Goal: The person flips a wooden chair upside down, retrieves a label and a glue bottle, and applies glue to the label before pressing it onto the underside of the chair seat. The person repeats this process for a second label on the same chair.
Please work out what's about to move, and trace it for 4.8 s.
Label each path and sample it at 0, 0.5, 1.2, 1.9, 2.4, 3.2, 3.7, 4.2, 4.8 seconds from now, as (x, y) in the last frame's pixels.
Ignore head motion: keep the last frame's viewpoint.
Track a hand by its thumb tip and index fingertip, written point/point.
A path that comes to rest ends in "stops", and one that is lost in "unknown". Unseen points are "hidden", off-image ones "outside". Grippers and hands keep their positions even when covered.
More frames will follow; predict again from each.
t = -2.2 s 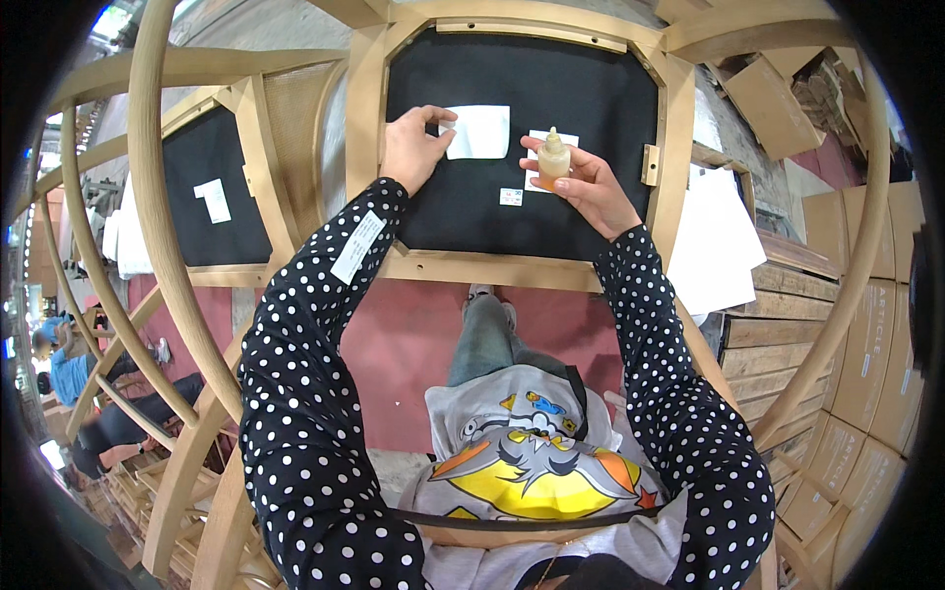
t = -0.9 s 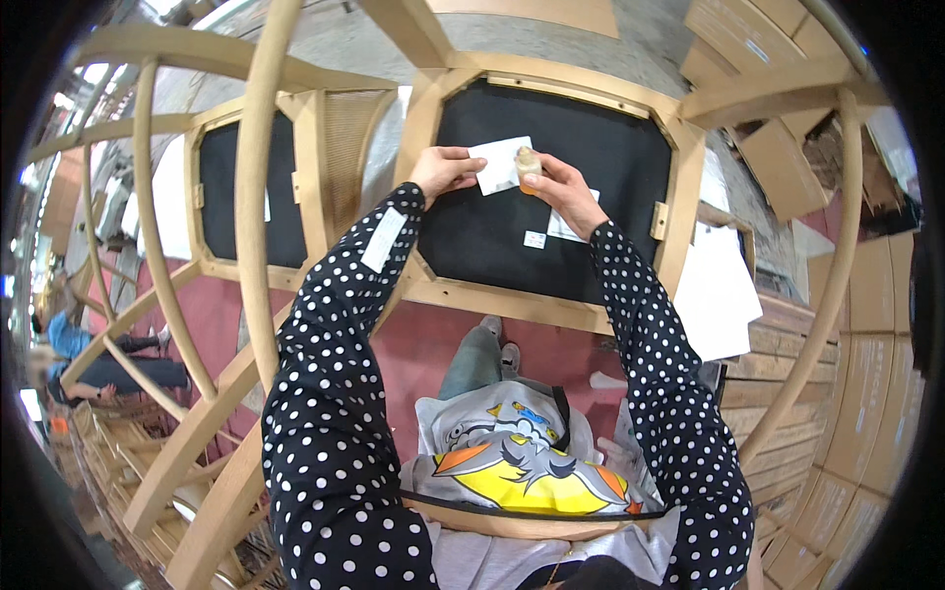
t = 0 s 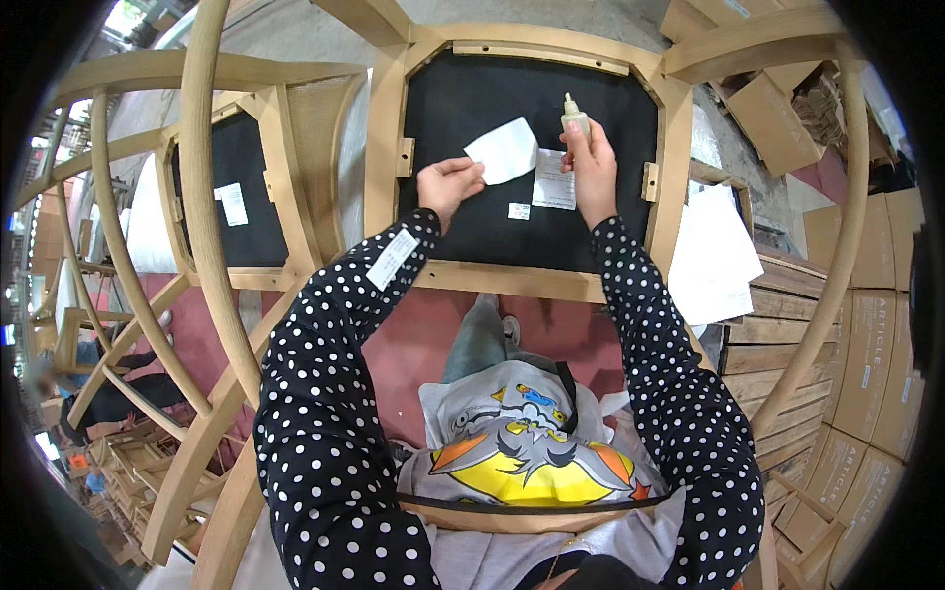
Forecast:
small glue bottle: (574, 125) (545, 173) (500, 182) (518, 161) (511, 185) (516, 203) (528, 173) (567, 143) (660, 134)
large white printed label: (502, 150) (495, 162) (493, 157) (491, 165) (493, 161) (497, 163) (495, 163) (501, 164) (566, 99)
narrow white label strip: (391, 260) (403, 281) (400, 288) (400, 287) (401, 286) (399, 289) (403, 287) (413, 284) (417, 199)
left hand: (482, 167)/(478, 165) (479, 183)/(473, 184) (480, 189)/(473, 188) (482, 188)/(476, 189) (479, 187)/(472, 189) (478, 187)/(472, 188) (480, 187)/(473, 188) (483, 186)/(476, 187) (529, 114)/(531, 113)
right hand: (566, 130)/(566, 120) (531, 183)/(551, 165) (493, 184)/(511, 171) (500, 172)/(520, 161) (500, 186)/(517, 170) (505, 207)/(521, 193) (509, 178)/(531, 171) (564, 146)/(570, 143) (629, 123)/(637, 121)

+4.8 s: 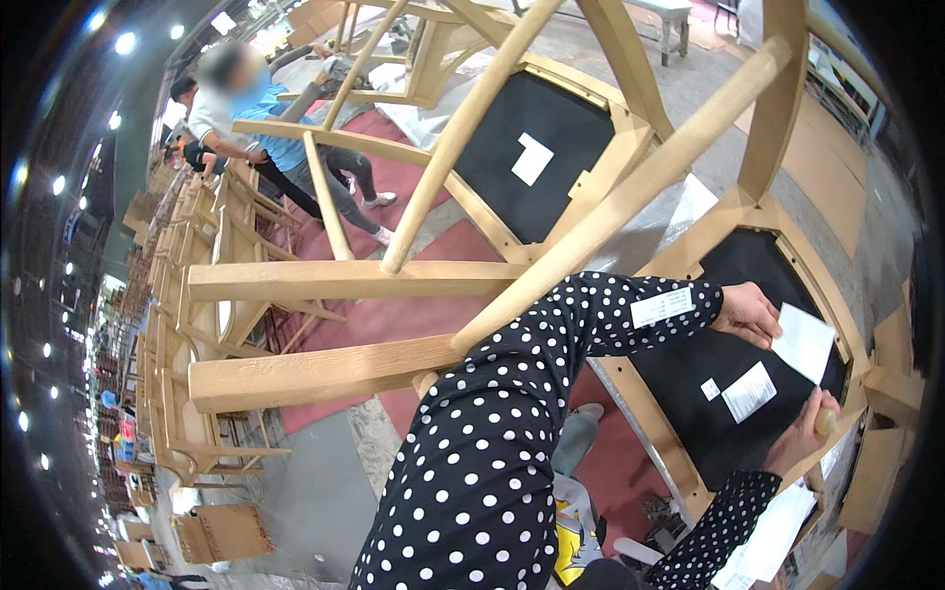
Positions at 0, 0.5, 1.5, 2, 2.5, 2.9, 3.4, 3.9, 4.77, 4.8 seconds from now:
small glue bottle: (825, 420) (831, 418) (808, 419) (809, 401) (802, 388) (803, 392) (805, 412) stops
large white printed label: (803, 342) (810, 331) (787, 343) (771, 336) (775, 339) (779, 330) (777, 346) stops
narrow white label strip: (661, 307) (671, 281) (624, 270) (618, 266) (619, 267) (619, 263) (621, 268) (622, 271) (613, 276) (612, 276)
left hand: (777, 330)/(776, 329) (787, 316)/(790, 315) (770, 316)/(783, 303) (762, 316)/(772, 298) (763, 316)/(772, 303) (763, 306)/(773, 294) (763, 321)/(773, 310) (761, 327)/(771, 318) (768, 319)/(760, 307) (767, 319)/(760, 306)
right hand: (817, 395)/(822, 398) (822, 388)/(836, 376) (797, 387)/(813, 377) (798, 386)/(822, 372) (795, 396)/(822, 375) (796, 397)/(821, 382) (796, 384)/(810, 377) (791, 388)/(802, 383) (786, 386)/(786, 386) (786, 386)/(786, 386)

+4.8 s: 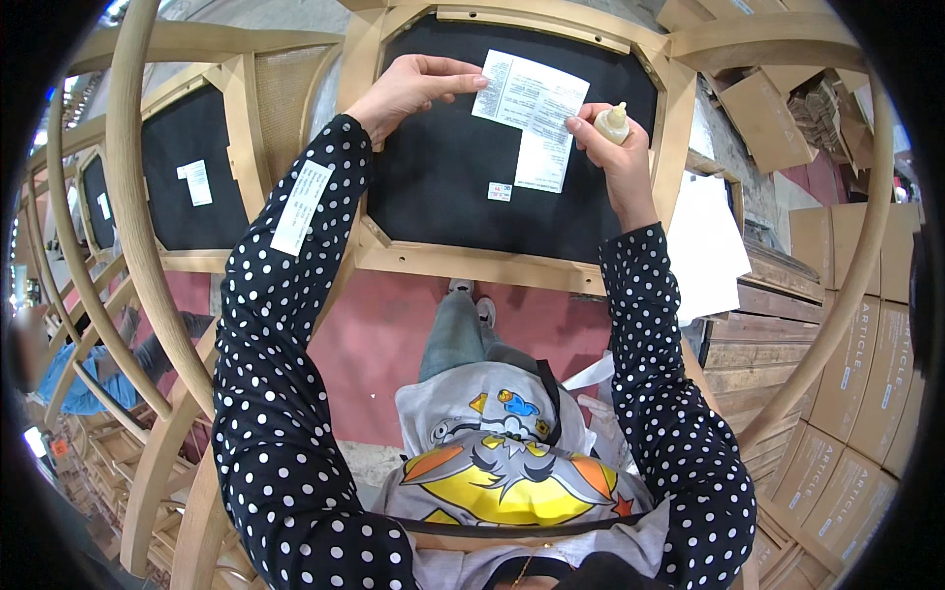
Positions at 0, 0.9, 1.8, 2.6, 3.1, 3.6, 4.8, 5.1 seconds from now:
small glue bottle: (613, 124) (628, 120) (576, 134) (576, 136) (573, 136) (555, 143) (543, 151) (543, 152)
large white printed label: (530, 96) (482, 138) (488, 140) (485, 144) stops
narrow white label strip: (301, 208) (308, 224) (279, 230) (281, 234) (281, 235) (283, 232) (296, 234) (305, 233)
left hand: (485, 83)/(475, 79) (452, 132)/(447, 131) (451, 130)/(439, 124) (448, 137)/(436, 135) (449, 139)/(436, 136) (451, 138)/(438, 137) (439, 139)/(425, 134) (440, 136)/(427, 135)
right hand: (570, 120)/(572, 120) (591, 109)/(595, 99) (540, 130)/(549, 132) (541, 130)/(548, 132) (540, 129)/(547, 132) (524, 143)/(529, 145) (515, 154)/(517, 153) (516, 156)/(518, 155)

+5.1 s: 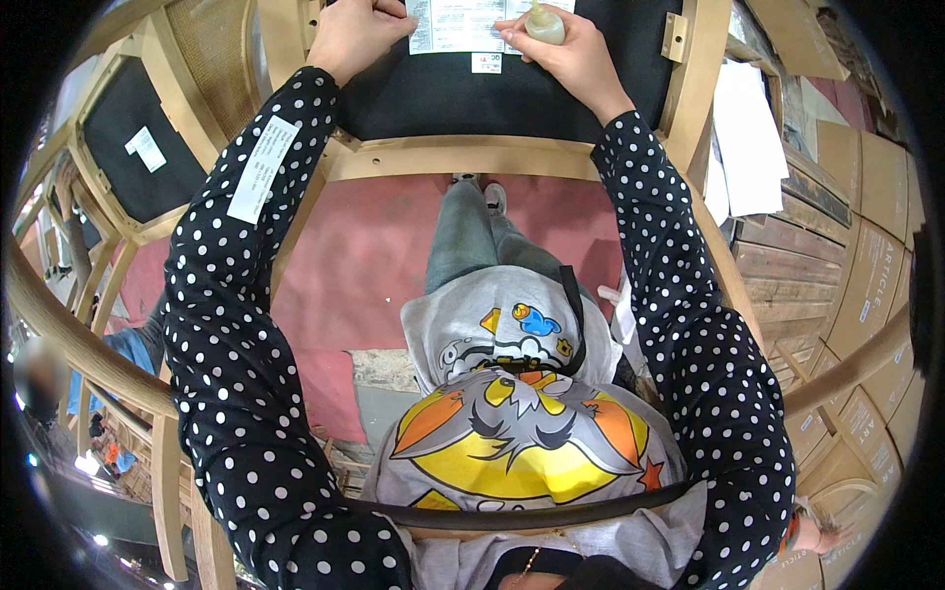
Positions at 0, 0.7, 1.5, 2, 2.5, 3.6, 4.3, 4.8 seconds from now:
small glue bottle: (545, 25) (557, 21) (588, 15) (546, 14) (366, 77) outside (533, 36) (604, 6)
narrow white label strip: (261, 170) (284, 170) (309, 151) (312, 143) (335, 129) outside outside outside
left hand: (406, 21)/(391, 24) (429, 78)/(436, 15) (454, 61)/outside (443, 38)/outside (430, 13)/outside (427, 55)/outside (360, 6)/outside (375, 16)/outside
right hand: (508, 31)/(511, 31) (518, 31)/(513, 34) (557, 11)/(547, 18) (503, 26)/(502, 28) (334, 110)/(344, 88) outside (529, 39)/(520, 16) outside

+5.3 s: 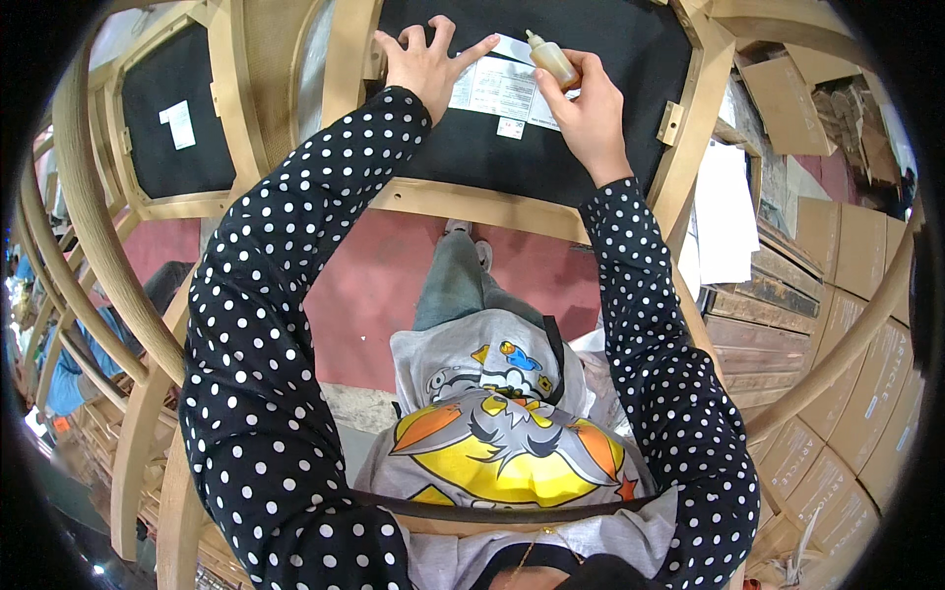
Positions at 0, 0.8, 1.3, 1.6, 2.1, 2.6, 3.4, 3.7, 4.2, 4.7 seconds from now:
small glue bottle: (552, 60) (539, 66) (539, 67) (531, 64) (586, 64) (561, 72) (604, 54) (618, 53) (613, 53) (610, 55)
left hand: (430, 79)/(494, 41) (426, 70)/(495, 40) (427, 69)/(494, 39) (427, 68)/(494, 39) (430, 70)/(495, 40) (442, 63)/(484, 31) (459, 51)/(479, 23) (456, 49)/(467, 42) (479, 49)/(469, 51) (477, 45)/(465, 46)
right hand: (537, 78)/(562, 62) (519, 72)/(545, 63) (517, 73)/(546, 65) (510, 70)/(539, 63) (567, 72)/(585, 62) (549, 84)/(566, 61) (598, 70)/(605, 50) (608, 66)/(619, 49) (607, 68)/(615, 51) (604, 63)/(611, 46)

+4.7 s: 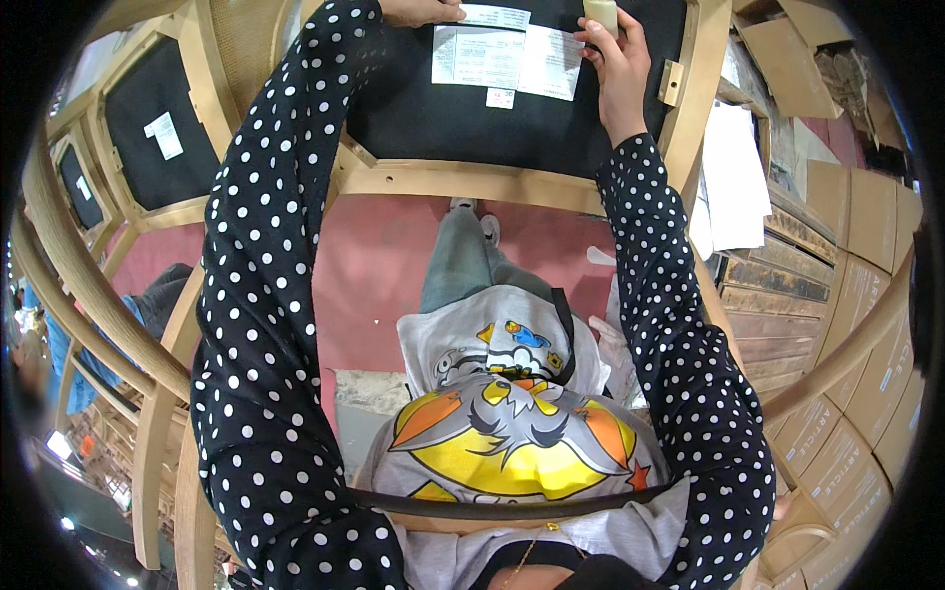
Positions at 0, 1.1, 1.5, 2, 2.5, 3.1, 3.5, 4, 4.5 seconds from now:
small glue bottle: (600, 15) (596, 19) (562, 21) (547, 23) (544, 26) (544, 27) (575, 20) (598, 16) outside
left hand: (457, 17)/(445, 19) (451, 20)/(443, 19) (453, 19)/(444, 20) (451, 18)/(443, 18) (462, 18)/(439, 15) (467, 18)/(433, 9) outside (508, 86)/(492, 21) (523, 145)/(498, 79)
right hand: (593, 23)/(600, 6) (590, 22)/(594, 5) (561, 20)/(563, 3) (545, 21)/(549, 6) (543, 25)/(552, 10) (541, 28)/(552, 12) (563, 30)/(585, 9) (585, 21)/outside outside

